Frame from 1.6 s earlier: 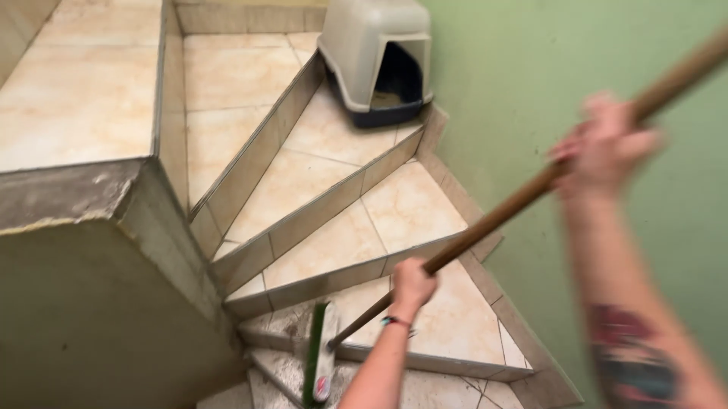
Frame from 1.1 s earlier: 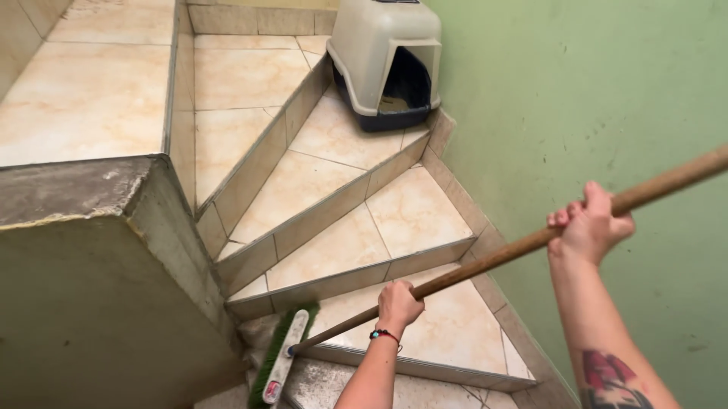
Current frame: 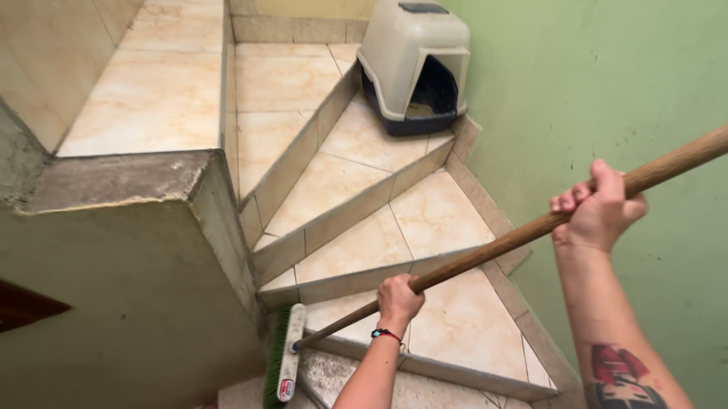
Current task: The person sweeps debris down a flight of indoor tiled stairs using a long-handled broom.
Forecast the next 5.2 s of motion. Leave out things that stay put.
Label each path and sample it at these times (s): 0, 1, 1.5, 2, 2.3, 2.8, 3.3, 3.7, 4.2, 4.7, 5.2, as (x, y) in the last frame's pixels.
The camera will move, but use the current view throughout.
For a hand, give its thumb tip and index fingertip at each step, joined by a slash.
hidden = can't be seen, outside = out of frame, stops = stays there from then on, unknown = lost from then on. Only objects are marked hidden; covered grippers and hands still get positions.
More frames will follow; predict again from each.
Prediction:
wooden-handled broom with green bristles: (469, 261) (436, 250) (542, 248) (475, 275) (596, 285) (516, 210) (553, 185) (527, 191) (538, 234) (544, 227) (496, 253)
left hand: (414, 282)/(414, 285) (389, 278)/(390, 282) (518, 272)/(502, 273) (422, 303)/(420, 303) (552, 317)/(535, 321) (550, 319)/(540, 314) (547, 289)/(536, 283) (510, 275)/(495, 273) (514, 285)/(500, 285) (500, 275)/(487, 279) (446, 289)/(436, 292)
right hand: (592, 166)/(590, 185) (536, 153)/(536, 172) unknown

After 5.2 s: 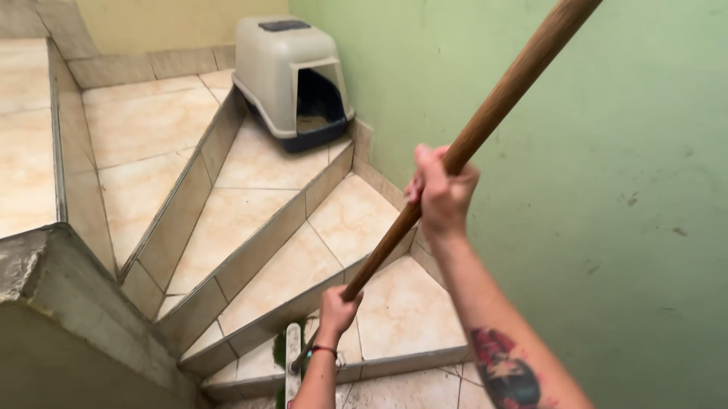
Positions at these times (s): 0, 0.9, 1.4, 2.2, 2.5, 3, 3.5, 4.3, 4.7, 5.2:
wooden-handled broom with green bristles: (387, 245) (297, 254) (298, 286) (292, 338) (288, 361) outside (408, 348) outside outside outside
left hand: (362, 290)/(354, 296) (310, 273)/(302, 285) (313, 300)/(308, 306) (312, 334)/(304, 343) (303, 358)/(297, 367) outside (436, 398)/(431, 382) outside outside outside
right hand: (421, 149)/(426, 170) (280, 191)/(289, 213) (279, 227)/(287, 250) (248, 290)/(260, 322) (259, 310)/(273, 358) (383, 357)/(396, 397) (324, 386)/outside outside outside outside

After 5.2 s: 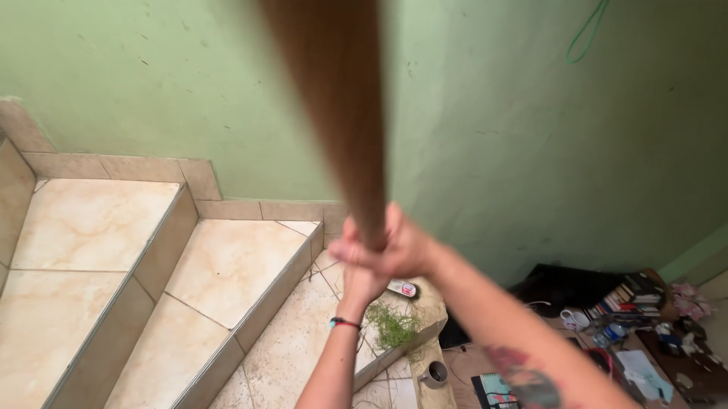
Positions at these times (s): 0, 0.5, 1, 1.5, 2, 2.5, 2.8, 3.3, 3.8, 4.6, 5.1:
wooden-handled broom with green bristles: (366, 216) (328, 214) (305, 214) (314, 232) (274, 261) (279, 293) (306, 292) (277, 405) outside outside outside
clump of green plant debris: (394, 326) (383, 335) (312, 389) (312, 389) (316, 408) outside outside outside outside outside outside
left hand: (390, 253)/(383, 244) (391, 285)/(386, 270) (361, 245)/(352, 242) (329, 267)/(322, 274) (313, 282)/(307, 287) (313, 290)/(310, 305) (330, 292)/(324, 307) (313, 345)/(307, 357) (322, 384)/(318, 379) outside outside/(259, 398)
right hand: (337, 264)/(362, 267) (294, 231)/(318, 246) (286, 248)/(297, 243) (243, 249)/(279, 261) (181, 269)/(232, 267) (169, 296)/(221, 301) (230, 289)/(272, 298) outside outside unknown

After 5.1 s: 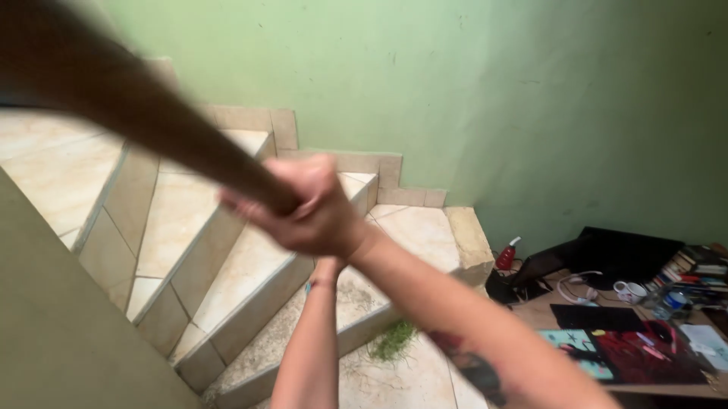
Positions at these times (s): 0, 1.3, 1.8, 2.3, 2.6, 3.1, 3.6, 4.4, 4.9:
wooden-handled broom with green bristles: (273, 195) (405, 183) (363, 198) (369, 199) (336, 226) (91, 254) (287, 293) (291, 310) (344, 255)
left hand: (365, 221)/(359, 208) (425, 222)/(412, 232) (395, 216)/(390, 223) (401, 236)/(394, 251) (382, 248)/(379, 273) (312, 263)/(311, 264) (325, 259)/(321, 289) (322, 284)/(316, 311) (330, 265)/(327, 276)
right hand: (246, 176)/(242, 172) (353, 16)/(358, 53) (228, 82)/(282, 114) (235, 4)/(303, 83) (123, 88)/(236, 141) outside/(93, 334) unknown

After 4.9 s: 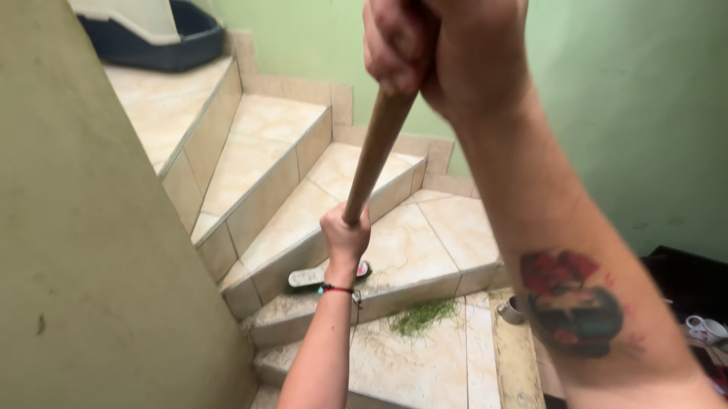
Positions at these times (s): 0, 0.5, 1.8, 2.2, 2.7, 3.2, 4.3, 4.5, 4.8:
wooden-handled broom with green bristles: (369, 170) (356, 165) (392, 189) (376, 244) (360, 256) (369, 256) (403, 212) (415, 233) (435, 195)
left hand: (362, 203)/(358, 213) (354, 209)/(351, 211) (356, 234)/(353, 244) (359, 237)/(356, 256) (344, 245)/(343, 265) (349, 243)/(350, 264) (417, 254)/(414, 252) (415, 250)/(405, 260) (431, 229)/(425, 232)
right hand: outside/(422, 45) (319, 167)/(336, 185) (348, 180)/(361, 208) (395, 200)/(407, 220) (387, 221)/(402, 243) (394, 216)/(408, 242) (367, 198)/(382, 229) (433, 152)/(435, 186) (400, 169)/(407, 197)

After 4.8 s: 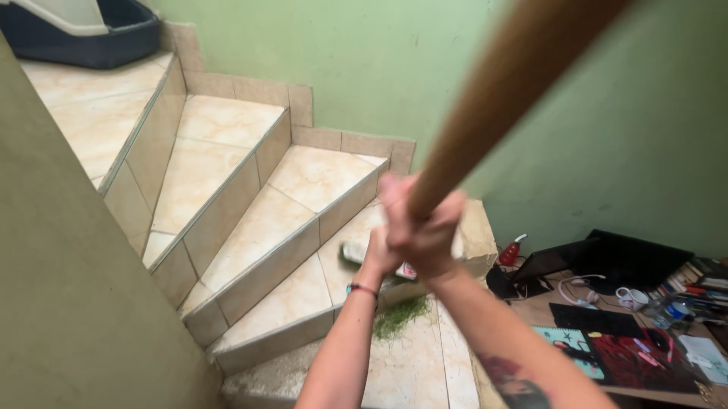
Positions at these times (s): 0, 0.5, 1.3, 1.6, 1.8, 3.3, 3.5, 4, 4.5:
wooden-handled broom with green bristles: (423, 202) (476, 210) (431, 235) (406, 216) (395, 249) (442, 256) (407, 283) (408, 271) (384, 280)
clump of green plant debris: (398, 317) (392, 326) (360, 313) (356, 314) (344, 318) outside stops
left hand: (413, 235)/(407, 238) (470, 268)/(449, 276) (448, 257)/(440, 270) (426, 271)/(422, 273) (409, 271)/(401, 282) (421, 295)/(418, 294) (381, 317)/(380, 311) (376, 313)/(371, 311) (357, 321)/(351, 318)
right hand: (402, 180)/(410, 211) (496, 92)/(504, 123) (408, 162)/(425, 190) (375, 203)/(396, 230) (376, 175)/(391, 199) (498, 152)/(508, 173) (453, 197)/(462, 210) (454, 181)/(465, 201) (426, 200)/(433, 223)

